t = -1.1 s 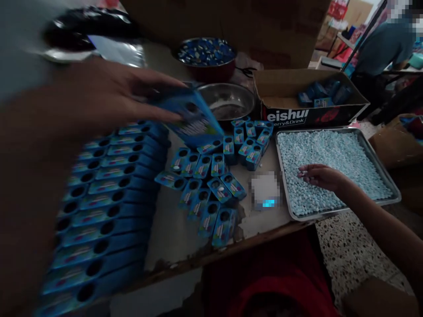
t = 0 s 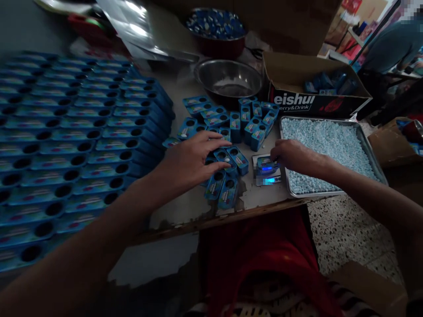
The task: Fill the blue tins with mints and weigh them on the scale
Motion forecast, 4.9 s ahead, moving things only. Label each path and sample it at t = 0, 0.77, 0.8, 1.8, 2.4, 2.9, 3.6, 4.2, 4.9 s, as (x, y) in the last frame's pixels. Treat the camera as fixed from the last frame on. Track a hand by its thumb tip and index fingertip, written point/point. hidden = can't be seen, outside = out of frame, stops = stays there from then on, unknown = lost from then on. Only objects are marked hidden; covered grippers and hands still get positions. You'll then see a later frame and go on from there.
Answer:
left hand: (229, 161)/(232, 145) (217, 153)/(218, 144) (215, 154)/(216, 145) (241, 167)/(243, 156) (218, 175)/(225, 167) (232, 168)/(235, 161) (261, 163)/(261, 163) (275, 160)/(275, 159) (246, 156)/(244, 153)
right hand: (281, 158)/(274, 163) (271, 146)/(266, 147) (269, 147)/(265, 148) (309, 162)/(311, 161) (281, 158)/(275, 159) (278, 152)/(280, 147) (307, 168)/(303, 162) (311, 160)/(314, 158) (280, 157)/(272, 160)

